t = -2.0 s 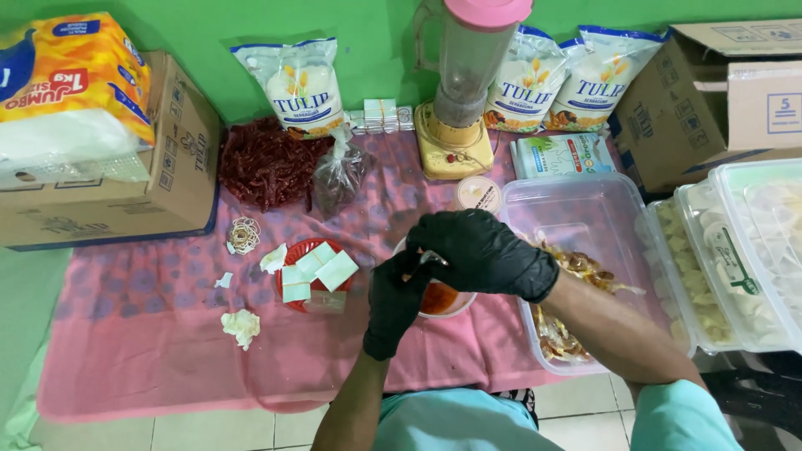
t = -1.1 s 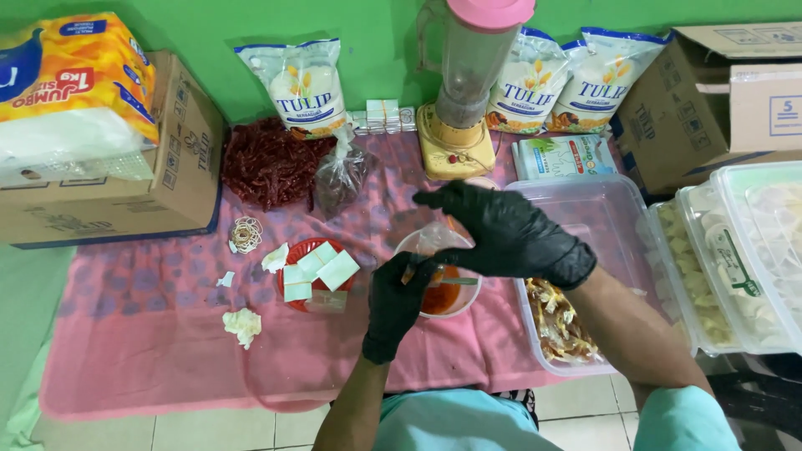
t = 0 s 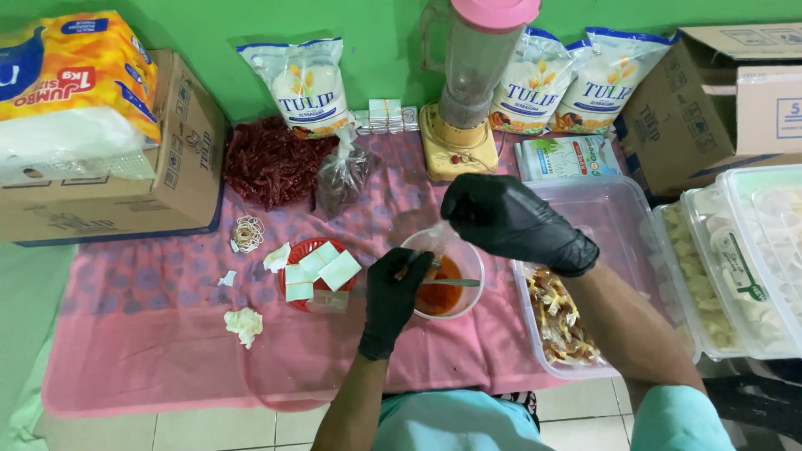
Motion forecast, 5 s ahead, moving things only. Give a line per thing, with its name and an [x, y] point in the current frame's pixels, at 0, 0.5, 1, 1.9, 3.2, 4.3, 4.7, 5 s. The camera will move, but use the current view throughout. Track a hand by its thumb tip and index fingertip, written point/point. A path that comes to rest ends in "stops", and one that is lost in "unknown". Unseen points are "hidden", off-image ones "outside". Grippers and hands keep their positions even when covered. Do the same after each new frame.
left hand: [432, 259]/[425, 260] [442, 253]/[435, 257] [438, 258]/[434, 258] [436, 259]/[429, 256] [412, 246]/[417, 243] [425, 249]/[427, 246] [427, 245]/[413, 223] [421, 235]/[412, 239]
right hand: [446, 233]/[444, 210] [425, 250]/[424, 218] [423, 235]/[428, 218] [437, 227]/[440, 201] [434, 224]/[436, 209] [438, 239]/[439, 231] [439, 216]/[445, 223] [434, 231]/[439, 233]

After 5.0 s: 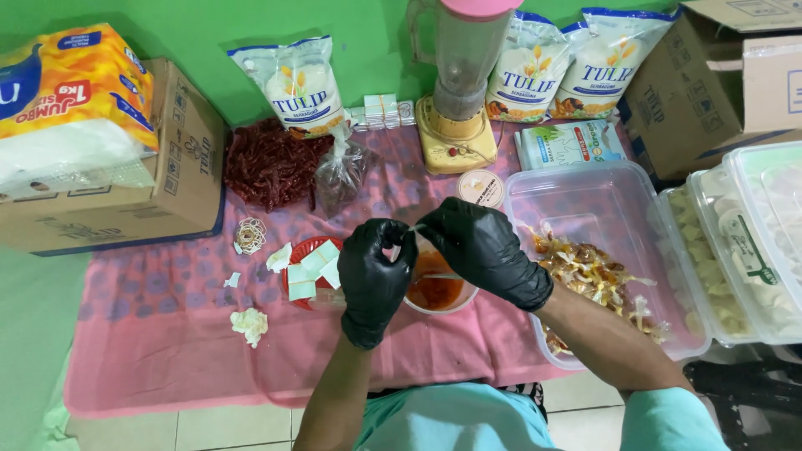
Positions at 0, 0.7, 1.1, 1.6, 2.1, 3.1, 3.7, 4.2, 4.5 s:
left hand: [414, 231]/[405, 236] [411, 236]/[380, 201] [408, 216]/[403, 208] [411, 225]/[411, 223] [419, 235]/[414, 233] [419, 242]/[410, 237] [432, 238]/[436, 234] [445, 234]/[421, 206] [426, 234]/[410, 207]
right hand: [426, 226]/[431, 229] [415, 245]/[420, 246] [417, 248]/[430, 253] [414, 248]/[413, 249] [431, 239]/[432, 227] [423, 236]/[425, 229] [426, 212]/[431, 212] [427, 206]/[429, 206] [422, 215]/[424, 215]

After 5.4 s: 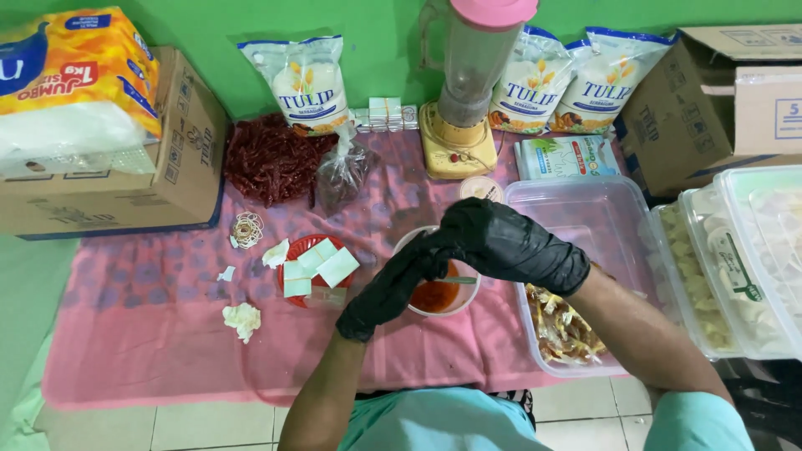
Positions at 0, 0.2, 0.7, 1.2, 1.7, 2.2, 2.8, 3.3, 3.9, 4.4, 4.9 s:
small clear plastic bag of chili sauce: [429, 238] [423, 237] [426, 264] [427, 260] [437, 259] [443, 255] [435, 271] [434, 257] [420, 261] [441, 268] [439, 263]
left hand: [419, 269]/[422, 245] [437, 261]/[431, 247] [424, 252]/[419, 253] [429, 265]/[429, 252] [438, 279]/[439, 261] [449, 269]/[443, 260] [436, 267]/[428, 264] [433, 262]/[433, 257] [414, 250]/[421, 257] [441, 278]/[445, 272] [442, 279]/[442, 271]
right hand: [444, 254]/[438, 242] [443, 239]/[442, 235] [435, 272]/[438, 263] [445, 254]/[432, 246] [438, 246]/[453, 236] [450, 234]/[449, 241] [446, 282]/[458, 287] [445, 248]/[456, 258] [453, 259]/[451, 241] [460, 258]/[447, 251] [465, 254]/[450, 248]

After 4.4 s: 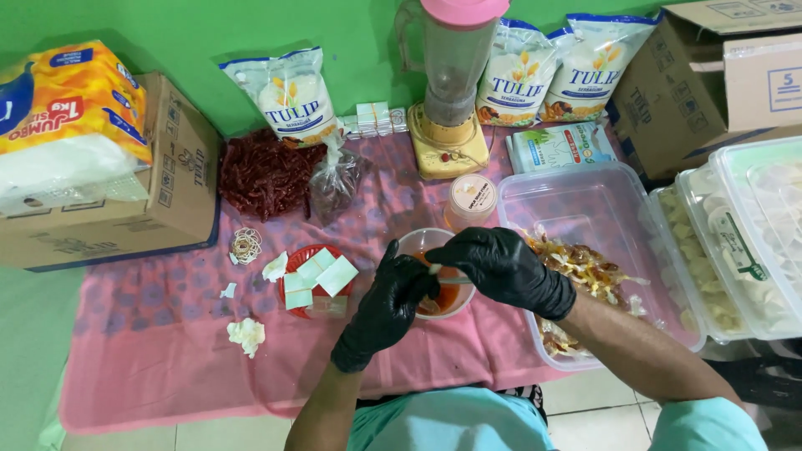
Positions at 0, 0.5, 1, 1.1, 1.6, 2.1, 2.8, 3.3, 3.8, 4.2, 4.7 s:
small clear plastic bag of chili sauce: [430, 273] [428, 268] [418, 278] [415, 286] [417, 266] [434, 249] [412, 235] [407, 238] [403, 238] [395, 239] [395, 246]
left hand: [432, 282]/[436, 276] [432, 284]/[432, 275] [425, 276]/[422, 266] [419, 272]/[417, 265] [418, 261]/[420, 260] [431, 245]/[426, 241] [410, 236]/[401, 248] [402, 236]/[398, 238] [415, 254]/[407, 241] [395, 244]/[388, 249] [392, 249]/[385, 255]
right hand: [447, 262]/[434, 256] [452, 257]/[437, 252] [432, 253]/[432, 254] [430, 264]/[434, 258] [439, 228]/[432, 231] [418, 240]/[418, 240] [406, 251]/[407, 257] [405, 263]/[409, 250] [401, 277]/[400, 263] [398, 261]/[404, 253] [401, 266]/[406, 259]

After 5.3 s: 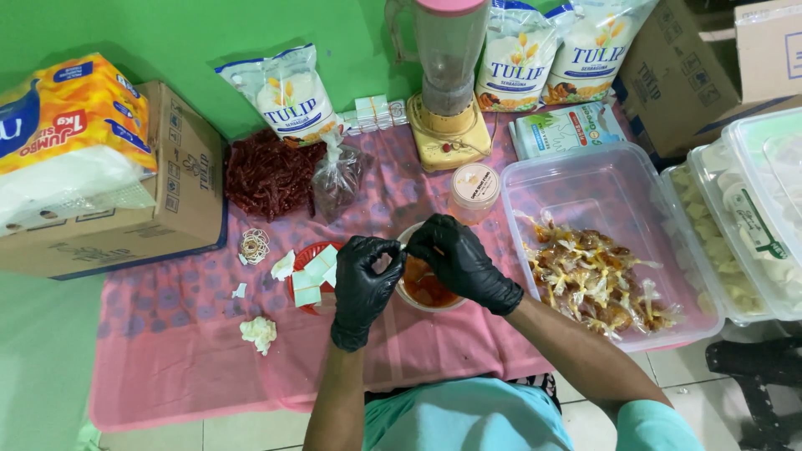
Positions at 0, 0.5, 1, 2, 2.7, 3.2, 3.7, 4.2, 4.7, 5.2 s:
small clear plastic bag of chili sauce: [407, 257] [408, 257] [414, 263] [410, 274] [416, 275] [408, 272] [425, 271] [422, 286] [426, 281] [420, 270]
left hand: [399, 248]/[399, 248] [403, 253]/[399, 252] [404, 261]/[399, 255] [411, 259]/[405, 254] [411, 262]/[398, 255] [418, 263]/[417, 259] [420, 264]/[414, 253] [424, 264]/[414, 254] [429, 267]/[417, 251] [433, 272]/[429, 262]
right hand: [408, 250]/[412, 245] [408, 248]/[407, 251] [409, 263]/[409, 252] [420, 267]/[416, 264] [419, 257]/[418, 253] [426, 250]/[421, 250] [427, 248]/[424, 247] [427, 250]/[421, 254] [440, 232]/[424, 224] [427, 261]/[427, 273]

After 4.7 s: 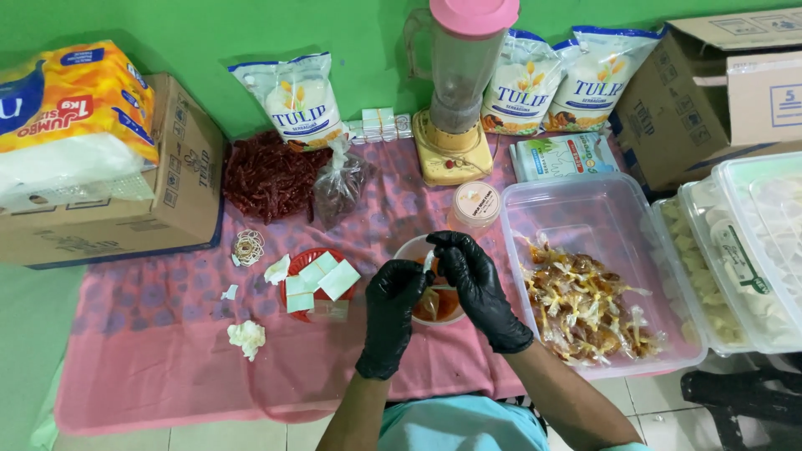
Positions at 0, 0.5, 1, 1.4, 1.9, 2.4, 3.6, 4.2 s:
small clear plastic bag of chili sauce: [427, 293] [422, 282] [430, 293] [430, 292] [421, 268] [424, 267] [436, 254] [621, 257]
left hand: [430, 279]/[419, 263] [434, 285]/[430, 275] [441, 279]/[432, 269] [438, 275]/[431, 265] [435, 266]/[430, 255] [438, 269]/[429, 254] [436, 266]/[432, 252] [388, 291]/[394, 281]
right hand: [448, 245]/[431, 236] [432, 274]/[430, 285] [442, 262]/[438, 254] [429, 262]/[426, 269] [433, 256]/[442, 261] [442, 249]/[444, 261] [437, 260]/[436, 245] [615, 258]/[609, 244]

